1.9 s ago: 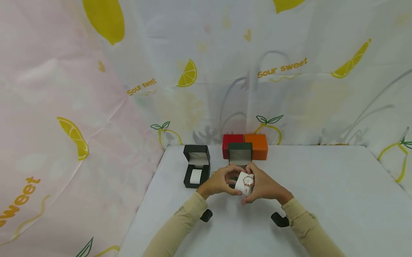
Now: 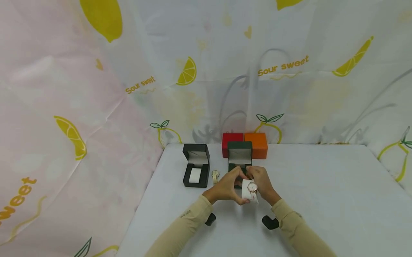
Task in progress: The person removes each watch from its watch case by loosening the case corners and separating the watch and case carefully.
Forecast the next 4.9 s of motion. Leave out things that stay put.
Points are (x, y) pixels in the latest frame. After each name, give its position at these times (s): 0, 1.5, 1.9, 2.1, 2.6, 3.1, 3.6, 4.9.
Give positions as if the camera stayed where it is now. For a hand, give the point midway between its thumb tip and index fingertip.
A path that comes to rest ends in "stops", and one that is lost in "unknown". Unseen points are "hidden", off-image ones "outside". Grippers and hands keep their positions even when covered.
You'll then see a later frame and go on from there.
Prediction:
rose-gold watch with white strap: (252, 188) (244, 174) (245, 172) (245, 171) (243, 169) (243, 169) (261, 175) (261, 174)
white watch cushion: (248, 189) (241, 176) (241, 174) (240, 173) (238, 171) (239, 171) (243, 181) (247, 183)
left hand: (245, 191) (237, 178) (237, 175) (237, 173) (234, 170) (235, 171) (234, 176) (242, 184)
right hand: (247, 173) (238, 176) (240, 173) (239, 172) (238, 170) (238, 173) (249, 172) (253, 173)

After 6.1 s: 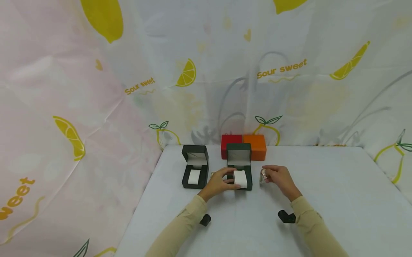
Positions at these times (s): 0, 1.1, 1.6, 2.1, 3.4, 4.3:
right hand: (261, 169) (258, 170) (260, 170) (263, 170) (263, 170) (253, 144)

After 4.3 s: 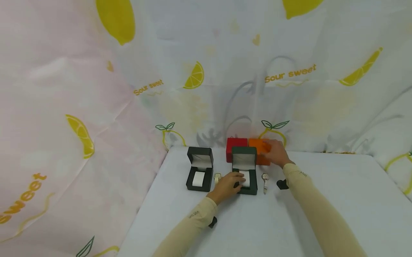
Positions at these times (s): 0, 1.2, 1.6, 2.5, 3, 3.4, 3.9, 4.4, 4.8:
orange watch box: (260, 151) (264, 148) (278, 154) (219, 196) (193, 202) (187, 204) stops
left hand: (241, 184) (239, 184) (237, 186) (209, 200) (187, 205) (180, 206) stops
right hand: (259, 148) (262, 148) (277, 155) (215, 199) (189, 206) (183, 208) (189, 206) (190, 205) (191, 202)

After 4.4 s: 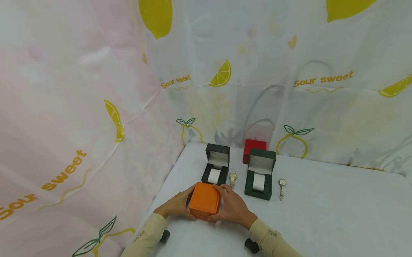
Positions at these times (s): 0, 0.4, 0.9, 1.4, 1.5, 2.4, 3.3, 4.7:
right hand: (207, 201) (207, 198) (208, 192) (210, 186) (211, 183) (214, 179) (215, 182) (215, 182)

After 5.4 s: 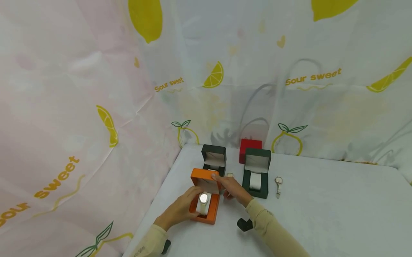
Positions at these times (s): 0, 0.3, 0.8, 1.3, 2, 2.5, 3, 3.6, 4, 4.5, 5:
gold watch with cream strap: (203, 199) (202, 194) (202, 193) (203, 194) (205, 196) (207, 197) (209, 196) (208, 198) (210, 200) (213, 203) (213, 198)
white watch cushion: (203, 204) (202, 200) (203, 198) (204, 200) (207, 203) (208, 204) (209, 202) (208, 205) (209, 207) (210, 210) (209, 206)
right hand: (210, 181) (212, 180) (215, 178) (205, 201) (201, 204) (200, 204) (202, 202) (201, 206) (203, 207) (205, 211) (205, 207)

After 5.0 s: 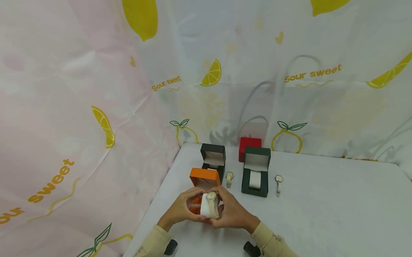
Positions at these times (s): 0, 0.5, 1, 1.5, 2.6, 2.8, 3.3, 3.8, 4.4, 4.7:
gold watch with cream strap: (212, 198) (211, 199) (215, 201) (221, 198) (224, 200) stops
right hand: (204, 207) (205, 203) (208, 199) (215, 197) (218, 199) (219, 199) (220, 202) (221, 201) (223, 197) (224, 196)

